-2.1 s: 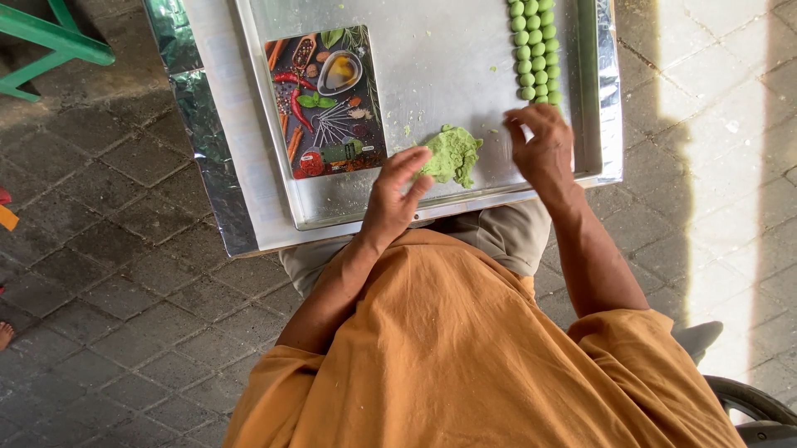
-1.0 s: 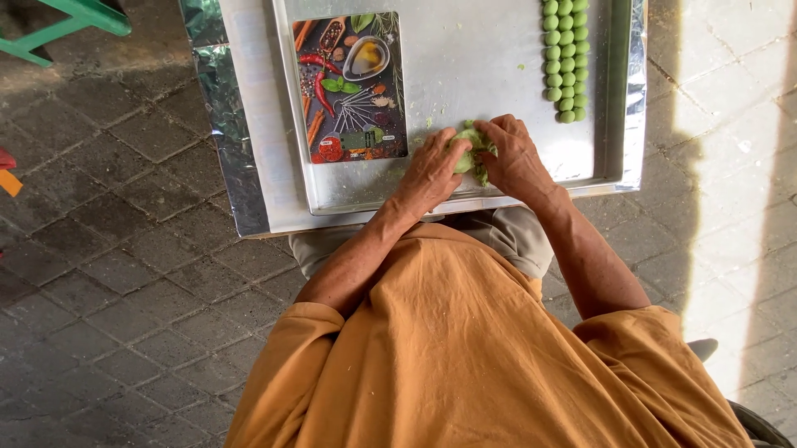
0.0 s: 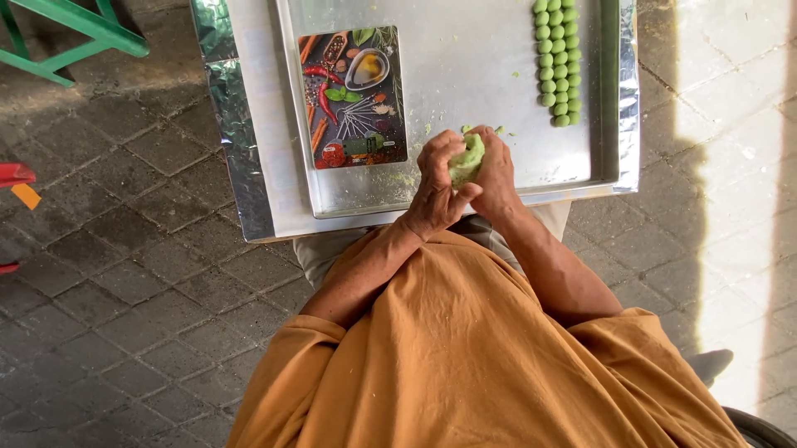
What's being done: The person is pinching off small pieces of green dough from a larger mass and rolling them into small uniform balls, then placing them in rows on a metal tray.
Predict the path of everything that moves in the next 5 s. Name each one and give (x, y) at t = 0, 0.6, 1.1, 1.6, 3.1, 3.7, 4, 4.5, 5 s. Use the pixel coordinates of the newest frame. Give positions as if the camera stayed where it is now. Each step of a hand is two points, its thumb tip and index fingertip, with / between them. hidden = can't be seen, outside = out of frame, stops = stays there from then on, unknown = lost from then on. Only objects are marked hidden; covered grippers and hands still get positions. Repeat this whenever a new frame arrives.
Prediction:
large green dough lump: (467, 161) (460, 163) (459, 159) (440, 157) (464, 163) (460, 168) (448, 167) stops
small green dough piece: hidden hidden hidden hidden hidden (465, 150) (364, 93) (349, 75) (349, 75)
left hand: (472, 185)/(467, 150) (432, 135)/(449, 144) (422, 129)/(455, 140) (403, 125)/(432, 134) (475, 173)/(461, 139) (460, 156)/(463, 146) (356, 99)/(356, 96) (255, 111)/(263, 91) (244, 105)/(272, 90)
right hand: (489, 128)/(465, 143) (499, 117)/(469, 126) (504, 134)/(475, 145) (463, 155)/(464, 142) (485, 163)/(482, 153) (473, 153)/(474, 148) (482, 148)/(477, 142) (488, 157)/(484, 159) (482, 158)/(480, 161)

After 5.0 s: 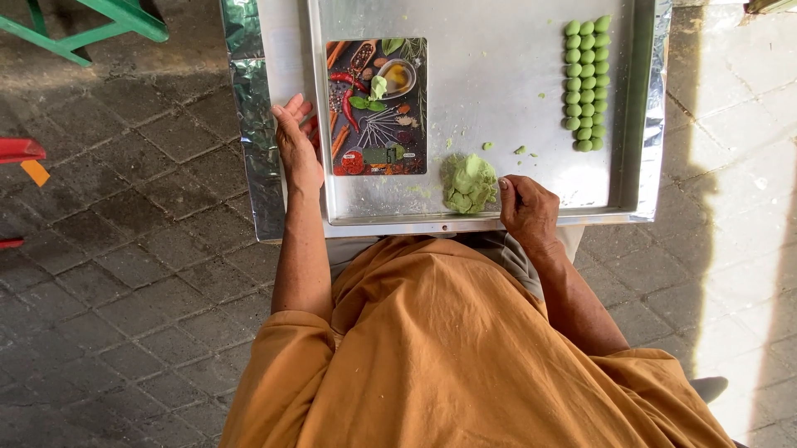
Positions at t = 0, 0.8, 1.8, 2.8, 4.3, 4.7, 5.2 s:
small green dough piece: (379, 87) (391, 96) (418, 154) (376, 119) (428, 149) (460, 197) (388, 109)
left hand: (271, 108)/(298, 94) (394, 106)/(395, 82) (423, 163)/(425, 149) (360, 227)/(389, 219) (426, 155)/(427, 144) (462, 199)/(467, 185) (388, 114)/(382, 98)
right hand: (504, 179)/(501, 182) (501, 166)/(495, 164) (473, 184)/(470, 181) (507, 188)/(498, 187) (461, 178)/(461, 167) (465, 198)/(467, 192) (483, 187)/(478, 178)

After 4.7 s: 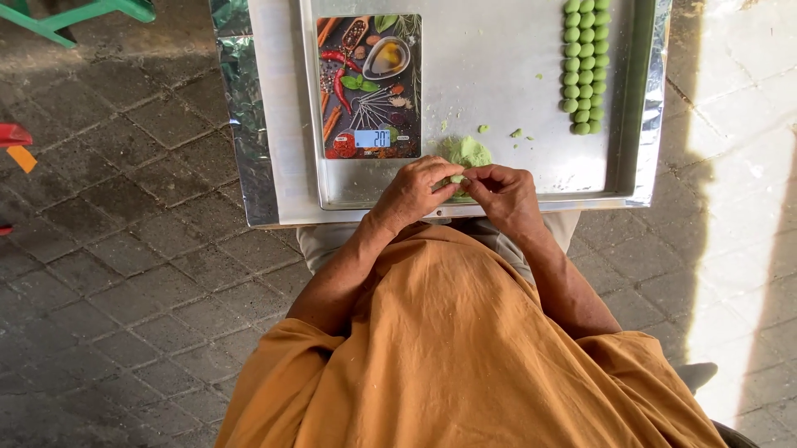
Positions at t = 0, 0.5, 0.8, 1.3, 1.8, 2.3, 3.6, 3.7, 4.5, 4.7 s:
small green dough piece: (457, 179) (383, 87) (376, 88) (376, 88) (376, 88) (375, 87) (389, 109) (375, 93) (367, 90) (367, 90)
left hand: (459, 182)/(463, 167) (384, 93)/(377, 75) (298, 87)/(300, 61) (271, 103)/(280, 77) (315, 85)/(317, 65) (374, 83)/(368, 54) (394, 115)/(393, 106) (378, 101)/(374, 89) (320, 79)/(321, 57) (323, 78)/(326, 58)
right hand: (462, 180)/(464, 174) (480, 170)/(475, 160) (512, 165)/(515, 168) (509, 163)/(515, 165) (508, 162)/(513, 165) (513, 158)/(518, 160) (477, 167)/(478, 165) (475, 167)/(477, 166) (522, 155)/(512, 148) (522, 155)/(511, 148)

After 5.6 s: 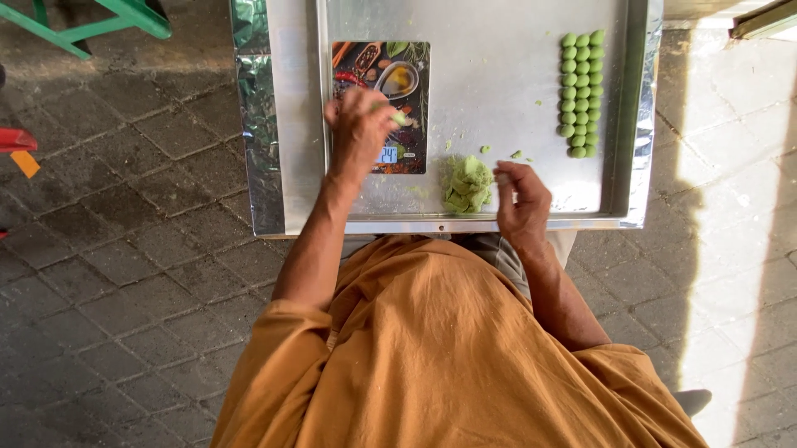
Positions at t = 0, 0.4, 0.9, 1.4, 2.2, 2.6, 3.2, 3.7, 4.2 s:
small green dough piece: (401, 119) (455, 203) (459, 190) (466, 203) (460, 190) (465, 185) (473, 193) (470, 183) (463, 192)
left hand: (399, 125)/(393, 123) (455, 206)/(454, 200) (459, 192)/(458, 185) (456, 192)/(457, 196) (450, 189)/(457, 194) (460, 195)/(467, 180) (464, 190)/(469, 201) (456, 176)/(455, 189) (456, 183)/(458, 199)
right hand: (502, 174)/(497, 164) (458, 208)/(459, 201) (460, 194)/(464, 188) (466, 208)/(461, 198) (456, 196)/(464, 182) (465, 185)/(468, 179) (469, 197)/(467, 187) (466, 194)/(465, 180) (461, 196)/(479, 181)

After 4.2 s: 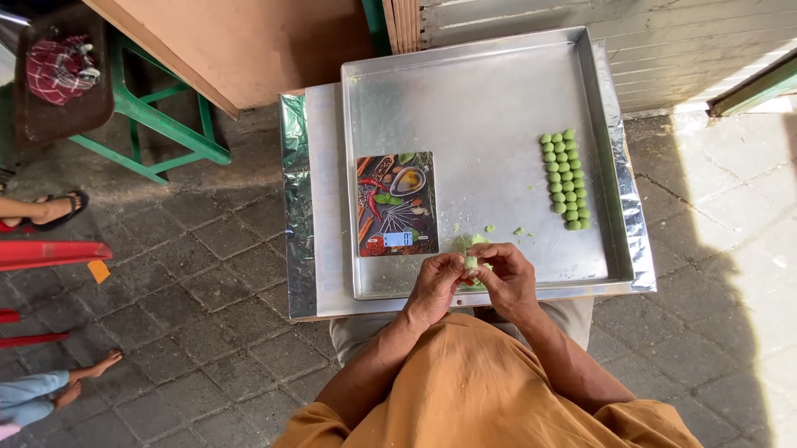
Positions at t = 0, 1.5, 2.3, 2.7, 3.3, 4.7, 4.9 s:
left hand: (463, 256)/(467, 270) (478, 257)/(475, 258) (483, 260)/(481, 248) (465, 250)/(469, 256) (461, 256)/(466, 259) (477, 256)/(477, 272) (483, 258)/(478, 248)
right hand: (470, 266)/(484, 253) (484, 252)/(478, 251) (485, 257)/(477, 259) (471, 264)/(476, 248) (471, 257)/(475, 245) (476, 268)/(480, 253) (482, 261)/(483, 248)

